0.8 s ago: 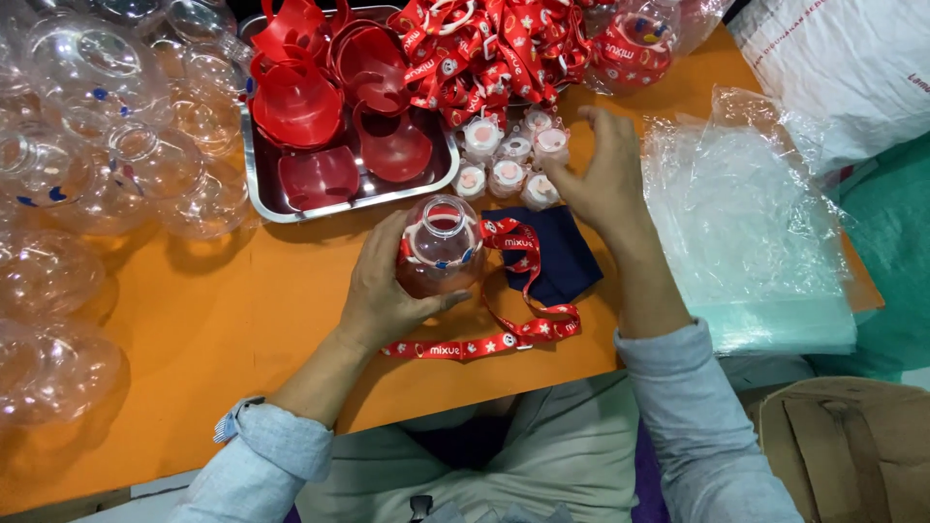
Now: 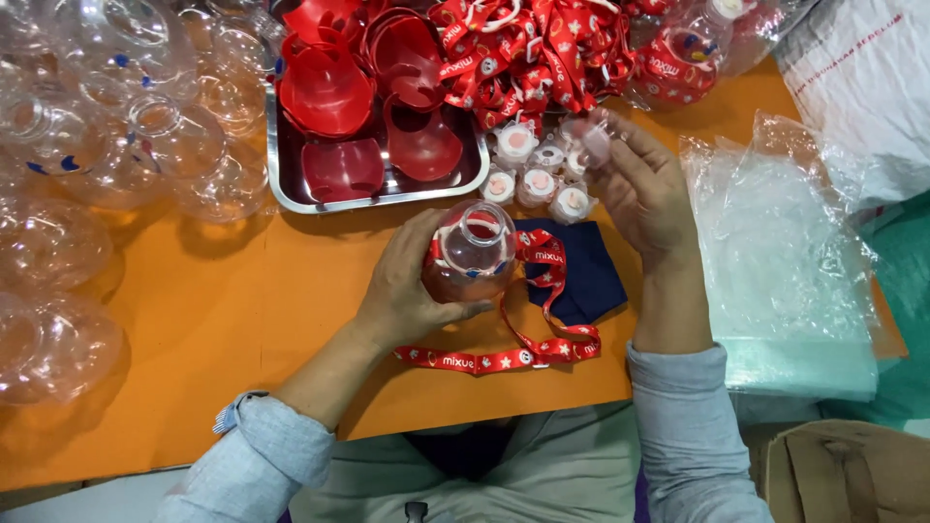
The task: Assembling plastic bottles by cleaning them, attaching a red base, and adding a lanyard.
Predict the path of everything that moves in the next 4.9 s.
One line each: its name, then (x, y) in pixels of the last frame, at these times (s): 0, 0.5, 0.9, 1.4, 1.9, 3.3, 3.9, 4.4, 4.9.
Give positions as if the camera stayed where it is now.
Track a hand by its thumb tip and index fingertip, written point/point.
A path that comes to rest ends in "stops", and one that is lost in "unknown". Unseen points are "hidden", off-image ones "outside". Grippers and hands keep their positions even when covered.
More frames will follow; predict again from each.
clear and white bottle cap: (586, 141) (500, 205) (483, 219) (481, 215) (484, 213) (579, 157) stops
clear and white bottle cap: (571, 203) (571, 203) (571, 203) (571, 203) (571, 203) (571, 203) (571, 203) (569, 202) (504, 213)
right hand: (610, 143)/(599, 109) (502, 236)/(498, 165) (483, 244)/(470, 173) (473, 240)/(479, 174) (480, 242)/(482, 170) (557, 167)/(595, 117) (557, 218)/(594, 202) (579, 207)/(596, 201) (519, 233)/(534, 208)

